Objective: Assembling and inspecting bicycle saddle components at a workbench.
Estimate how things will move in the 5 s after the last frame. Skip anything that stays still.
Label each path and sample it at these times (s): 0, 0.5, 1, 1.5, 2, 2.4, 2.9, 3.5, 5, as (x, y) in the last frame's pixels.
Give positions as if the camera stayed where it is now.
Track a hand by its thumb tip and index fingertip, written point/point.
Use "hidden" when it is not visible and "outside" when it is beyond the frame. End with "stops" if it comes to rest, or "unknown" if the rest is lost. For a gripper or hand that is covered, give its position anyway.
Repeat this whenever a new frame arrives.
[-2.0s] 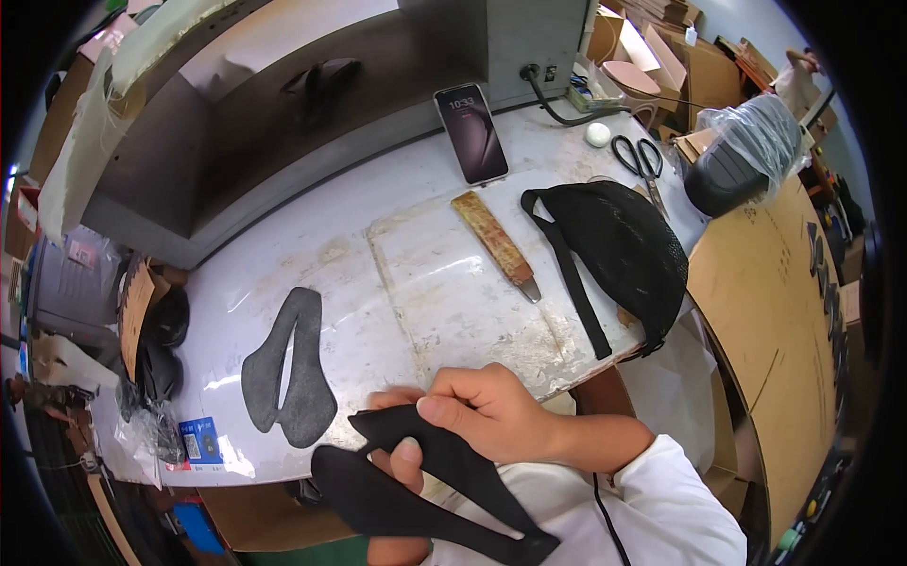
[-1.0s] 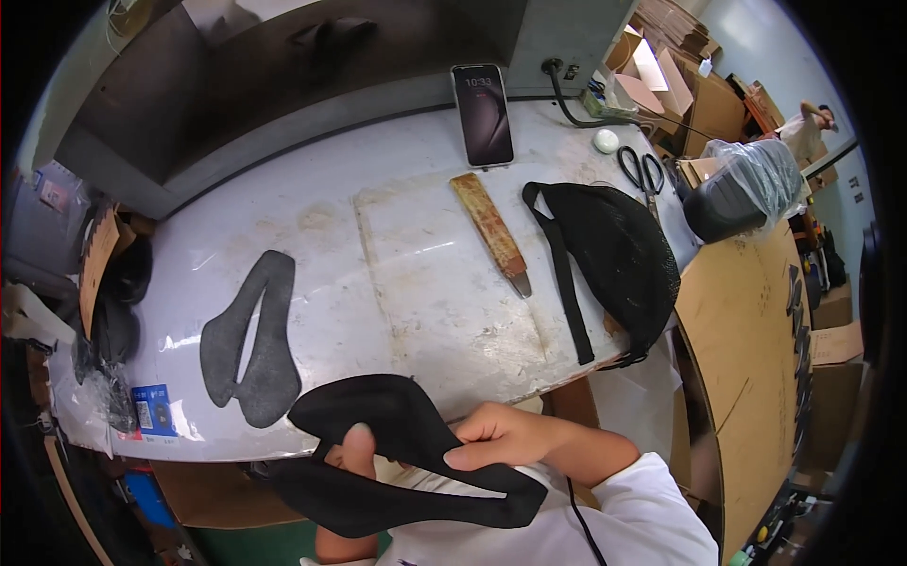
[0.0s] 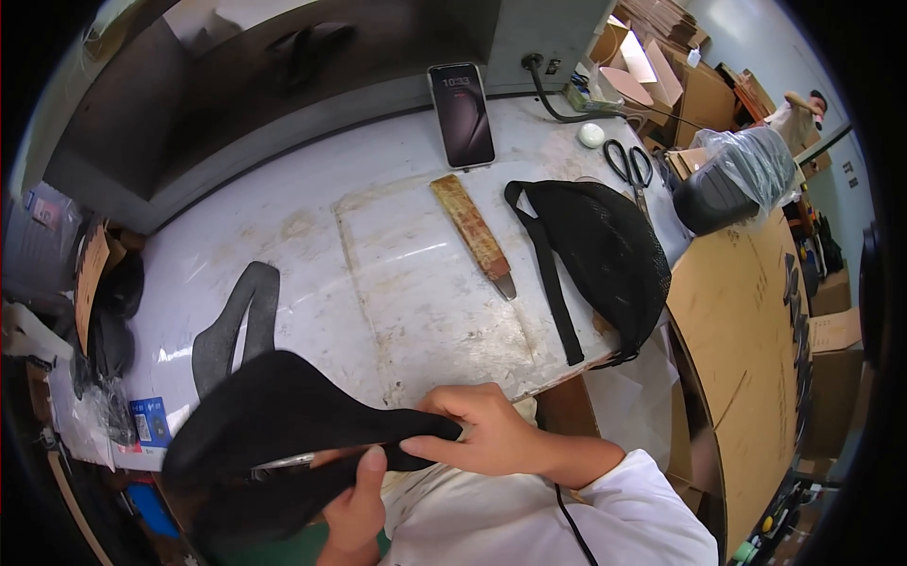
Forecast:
black covered bicycle saddle: (291, 446) (296, 418) (428, 474) (436, 485) (433, 472) (457, 465) (160, 141) (153, 131) (153, 131)
left hand: (367, 453)/(349, 423) (342, 463)/(336, 409) (378, 420)/(398, 429) (383, 405)/(390, 414) (399, 407)/(404, 410) (405, 396)/(413, 397) (174, 151)/(163, 130) (321, 101)/(305, 85) (413, 448)/(405, 439)
right hand: (418, 447)/(427, 427) (441, 456)/(426, 388) (417, 405)/(411, 361) (412, 407)/(401, 361) (417, 409)/(438, 419) (430, 390)/(438, 407) (526, 365)/(505, 367) (502, 370)/(499, 371) (382, 415)/(411, 426)

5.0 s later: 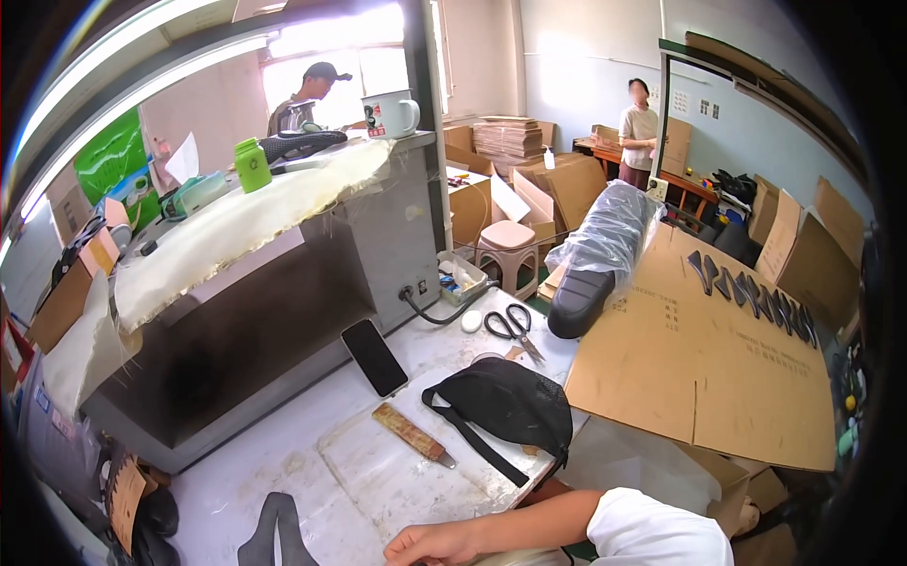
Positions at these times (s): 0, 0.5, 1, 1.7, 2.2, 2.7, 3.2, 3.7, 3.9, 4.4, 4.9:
black covered bicycle saddle: hidden outside outside outside outside outside outside outside outside (385, 555) (393, 557)
left hand: outside outside/(392, 562) (395, 560)/(396, 550) (395, 562)/(393, 555) outside/(368, 564) (400, 560)/(408, 557) (406, 557)/outside (408, 561)/outside outside (400, 560)/(387, 558) outside/(416, 556)
right hand: (388, 564)/outside (391, 551)/(402, 561) (413, 552)/(427, 562) outside outside outside/(423, 558) outside/(428, 565) (418, 543)/(410, 547) (419, 547)/(410, 547) outside/(379, 545) (413, 556)/(381, 541)

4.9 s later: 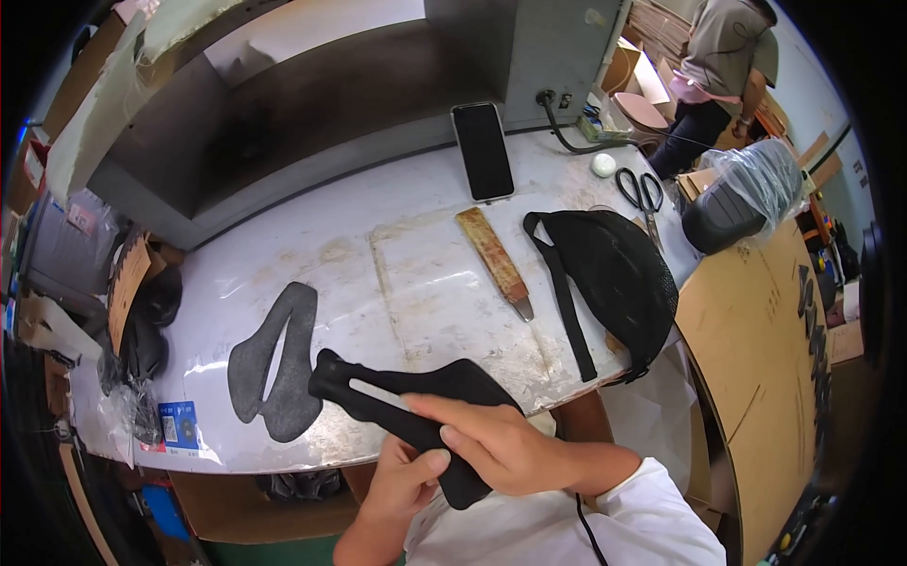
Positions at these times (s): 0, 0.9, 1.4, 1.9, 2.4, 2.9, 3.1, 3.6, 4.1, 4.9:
black covered bicycle saddle: (418, 417) (372, 461) (381, 497) (380, 486) (376, 480) (401, 479) (383, 466) (382, 462) (432, 454) (489, 410)
left hand: (436, 454)/(442, 420) (454, 477)/(422, 429) (427, 478)/(422, 457) (419, 471)/(425, 450) (420, 426)/(426, 408) (404, 454)/(428, 445) (398, 439)/(423, 435) (381, 417)/(412, 421) (351, 425)/(377, 414) (430, 431)/(407, 426)
right hand: (450, 432)/(417, 396) (441, 431)/(437, 357) (429, 452)/(447, 445) (429, 419)/(447, 446) (426, 418)/(438, 433) (431, 422)/(441, 441) (439, 429)/(453, 448) (446, 439)/(425, 445) (482, 403)/(465, 426) (448, 463)/(442, 403)

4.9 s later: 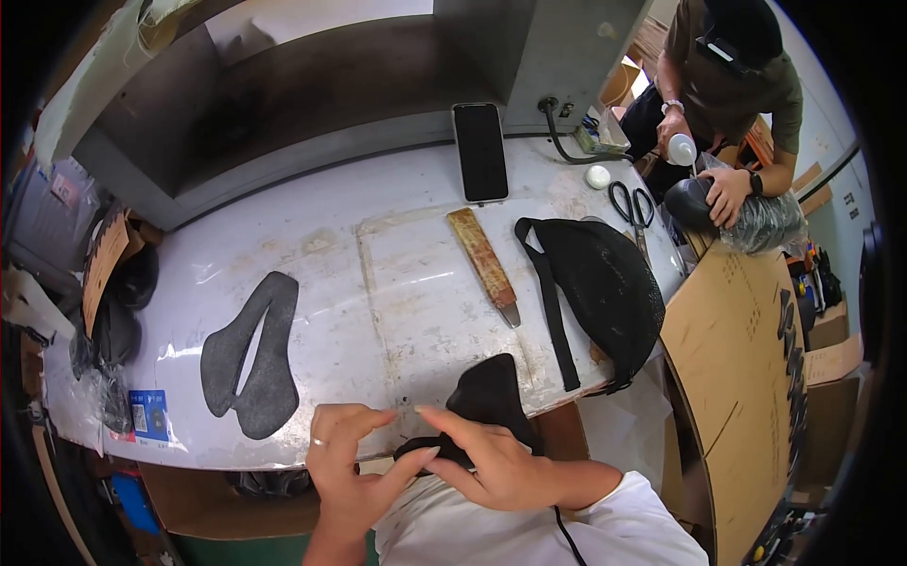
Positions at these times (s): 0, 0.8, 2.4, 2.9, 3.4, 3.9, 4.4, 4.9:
black covered bicycle saddle: (475, 417) (458, 424) (453, 422) (480, 413) (433, 383) (291, 367) (276, 376) hidden
left hand: (412, 437)/(390, 431) (392, 442)/(395, 446) (445, 423)/(424, 413) (409, 426)/(417, 431) (365, 412)/(405, 453) (332, 449)/(370, 435) (321, 459)/(349, 425) (353, 464)/(364, 463)
right hand: (430, 470)/(427, 408) (430, 461)/(413, 419) (463, 391)/(473, 323) (529, 344)/(474, 334) (542, 386)/(455, 357) (418, 461)/(392, 419) (397, 473)/(369, 432) (343, 534)/(320, 511)

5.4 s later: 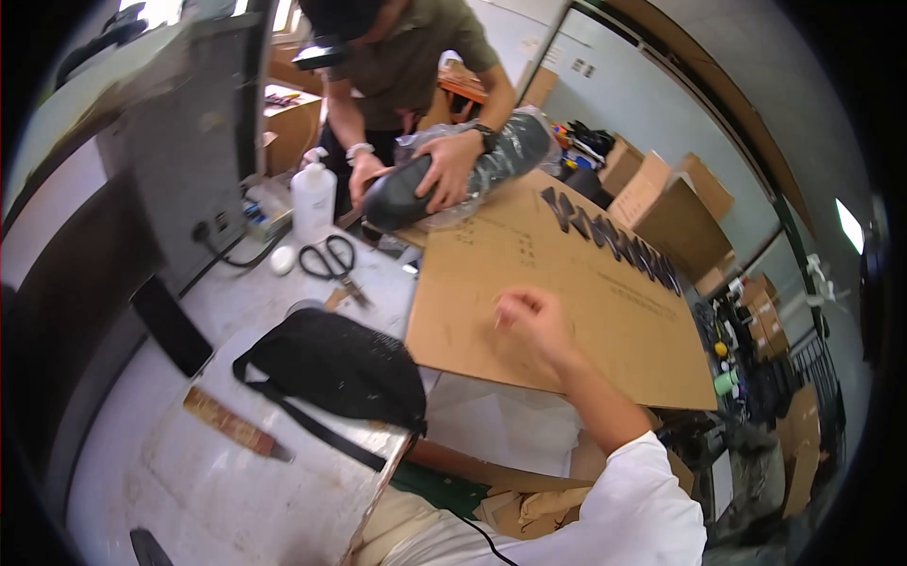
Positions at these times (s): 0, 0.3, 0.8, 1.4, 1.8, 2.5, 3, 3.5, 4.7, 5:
gray-backed black saddle cover: (149, 549) (149, 549) (149, 549) (149, 549) hidden hidden hidden hidden outside (182, 539)
glossy black saddle base: (557, 208) (557, 208) (559, 205) (423, 219) (276, 554) stops
left hand: outside outside/(273, 562) outside outside (160, 551)/(162, 558) outside outside unknown
right hand: (504, 308)/(498, 306) (568, 242)/(568, 240) (574, 203)/(565, 210) (533, 281)/(515, 289) (303, 527)/(320, 511) outside outside (165, 535)/(176, 536) (347, 540)/(347, 526) (303, 506)/(323, 498)

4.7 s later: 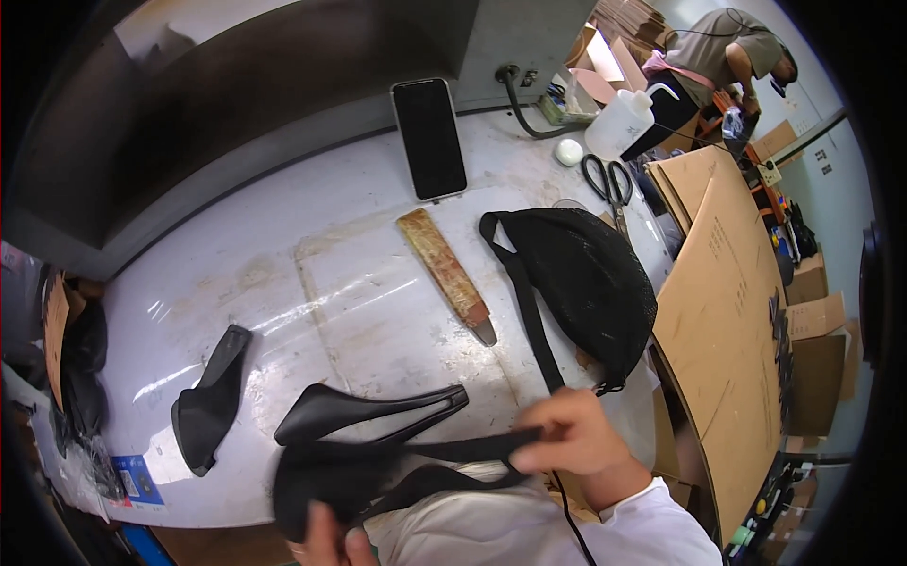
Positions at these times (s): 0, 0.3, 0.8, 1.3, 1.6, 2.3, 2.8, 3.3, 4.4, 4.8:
gray-backed black saddle cover: (390, 478) (359, 434) (357, 440) (364, 432) (384, 467) (396, 501) (500, 543) (470, 436) (555, 464) (535, 437)
glossy black saddle base: (366, 415) (367, 420) (369, 429) (372, 438) (391, 460) (414, 466) (522, 505) (540, 518) (587, 466) (561, 428)
left hand: (357, 524)/(314, 504) (337, 479)/(280, 426) (332, 479)/(279, 424) (336, 478)/(257, 450) (292, 495)/(285, 462) outside (364, 544)/(367, 532) (379, 522)/(384, 511) (432, 541)/(427, 535) (429, 534)/(437, 503)
right hand: (516, 464)/(521, 448) (470, 397)/(494, 400) (462, 403)/(487, 405) (459, 403)/(469, 393) (460, 391)/(440, 398) (471, 496)/(474, 469) (519, 514)/(507, 482) (482, 520)/(475, 509) (455, 535)/(458, 526) (453, 521)/(441, 512)

